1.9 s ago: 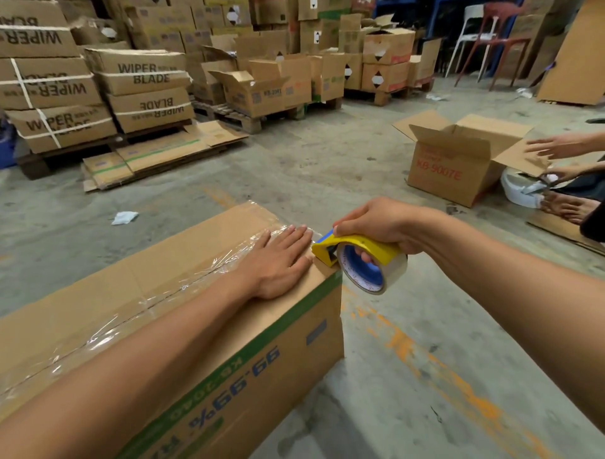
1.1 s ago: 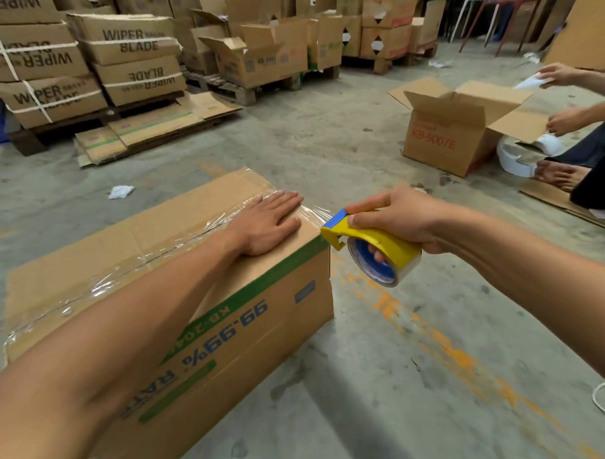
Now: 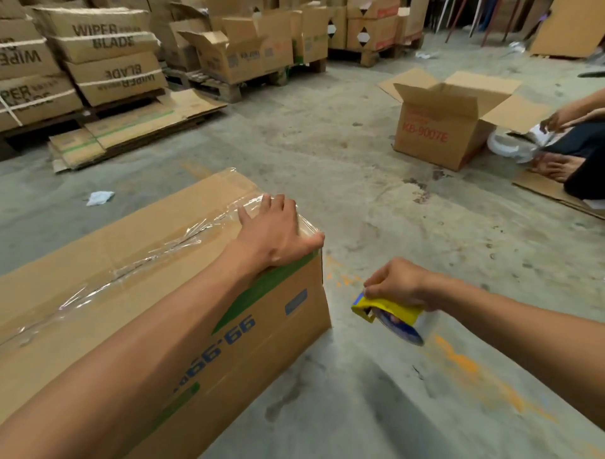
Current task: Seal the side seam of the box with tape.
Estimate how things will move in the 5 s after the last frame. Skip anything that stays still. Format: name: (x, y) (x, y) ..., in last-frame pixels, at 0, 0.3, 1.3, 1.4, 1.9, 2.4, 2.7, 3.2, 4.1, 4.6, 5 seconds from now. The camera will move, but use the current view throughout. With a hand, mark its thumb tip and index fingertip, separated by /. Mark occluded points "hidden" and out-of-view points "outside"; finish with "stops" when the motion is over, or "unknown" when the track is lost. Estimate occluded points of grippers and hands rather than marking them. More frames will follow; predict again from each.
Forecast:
cardboard box with green stripe: (175, 308) (175, 308) (175, 308) (175, 308) (175, 308) (175, 308) (175, 308) (175, 308) (176, 341) (271, 272) (297, 263)
yellow and blue tape dispenser: (392, 317) (390, 303) (365, 265) (363, 261) (342, 214) (331, 206) (327, 206) (314, 195) (184, 234) (201, 232) (226, 234)
left hand: (322, 232)/(292, 205) (322, 236)/(313, 217) (313, 213)/(314, 206) (313, 206)/(305, 205) (260, 186)/(261, 192) (258, 181)/(240, 174) (253, 176)/(235, 175) (242, 168)/(228, 176) (41, 330)/outside (162, 268)/(108, 274) (200, 259)/(172, 246)
right hand: (366, 293)/(367, 295) (360, 277)/(361, 274) (340, 240)/(341, 236) (340, 236)/(339, 230) (326, 184)/(328, 177) (317, 176)/(317, 169) (312, 176)/(312, 168) (298, 165)/(299, 154) (148, 206)/(148, 187) (163, 206)/(160, 189) (188, 206)/(188, 193)

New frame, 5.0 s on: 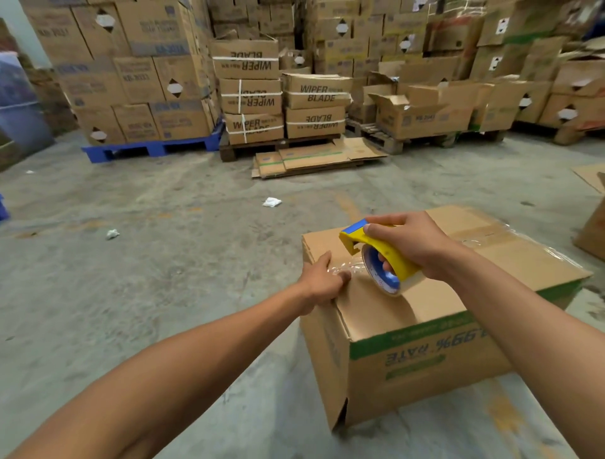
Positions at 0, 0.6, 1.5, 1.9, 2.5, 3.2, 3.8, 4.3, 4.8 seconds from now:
cardboard box with green stripe: (425, 308) (381, 294) stops
yellow and blue tape dispenser: (382, 257) (357, 269) (332, 278) (332, 274) (332, 275) (333, 278) (345, 310) (365, 330) (362, 292)
left hand: (347, 269)/(327, 253) (329, 255)/(335, 261) (298, 234)/(298, 238) (299, 237)/(298, 239) (293, 224)/(298, 211) (295, 253)/(315, 227) (294, 265)/(320, 243) (318, 305)/(343, 273) (326, 284)/(344, 250)
right hand: (365, 228)/(364, 219) (348, 242)/(343, 229) (313, 246)/(317, 237) (312, 243)/(316, 235) (311, 246)/(316, 238) (309, 244)/(317, 240) (320, 273)/(320, 270) (341, 285)/(339, 287) (340, 259)/(341, 256)

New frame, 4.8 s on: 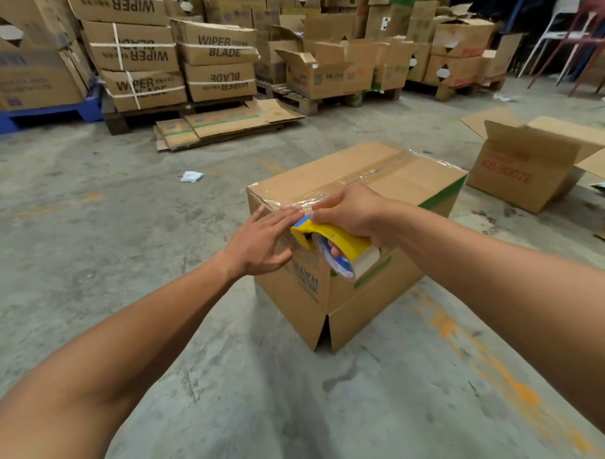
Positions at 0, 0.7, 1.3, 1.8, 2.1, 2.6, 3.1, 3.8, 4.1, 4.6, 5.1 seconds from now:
yellow and blue tape dispenser: (338, 246) (396, 297) (386, 305) (387, 309) (418, 411) (426, 332) (420, 300) (446, 298) (447, 311) (410, 339) (390, 328)
left hand: (291, 248)/(302, 210) (280, 251)/(304, 213) (288, 243)/(306, 211) (341, 254)/(350, 232) (342, 255)/(346, 226) (350, 256)/(359, 232) (323, 249)/(332, 229) (333, 238)/(296, 228) (332, 236)/(290, 228) (325, 234)/(280, 218) (303, 211)/(269, 203)
right hand: (311, 216)/(309, 214) (367, 268)/(358, 252) (362, 276)/(355, 259) (362, 275)/(356, 259) (386, 383)/(386, 387) (394, 308)/(390, 309) (389, 273)/(380, 274) (414, 275)/(402, 278) (413, 293)/(401, 293) (377, 325)/(366, 319) (356, 318)/(345, 313)

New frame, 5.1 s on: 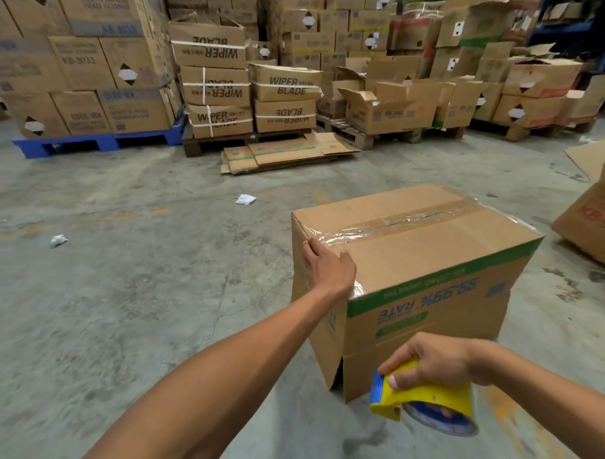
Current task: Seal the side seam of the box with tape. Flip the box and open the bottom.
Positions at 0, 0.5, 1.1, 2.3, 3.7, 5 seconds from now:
cardboard box with green stripe: (406, 279) (406, 279) (406, 279) (406, 279) (408, 282) (273, 231)
yellow and blue tape dispenser: (425, 399) (411, 402) (420, 393) (423, 388) hidden hidden
left hand: (342, 249)/(309, 237) (336, 235)/(300, 225) (329, 224)/(296, 211) (308, 214)/(296, 209) (315, 240)/(301, 227) (174, 199)/(170, 190)
right hand: (386, 379)/(375, 369) (372, 381)/(361, 371) (383, 382)/(372, 372) (390, 369)/(378, 360) (466, 213)/(481, 209) (356, 188)/(353, 177)

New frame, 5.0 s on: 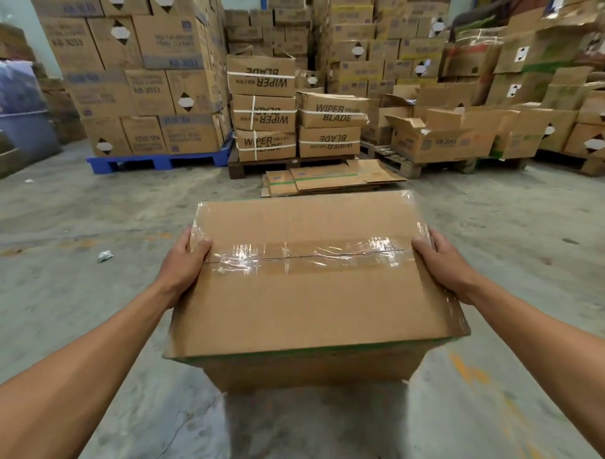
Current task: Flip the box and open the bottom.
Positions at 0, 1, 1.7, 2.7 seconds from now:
cardboard box with green stripe: (314, 284) (298, 319) stops
left hand: (209, 237)/(207, 226) (185, 286)/(183, 281) (212, 302)/(196, 277) (206, 401)/(177, 360)
right hand: (414, 237)/(411, 223) (426, 275)/(412, 277) (383, 288)/(401, 260) (381, 388)/(405, 340)

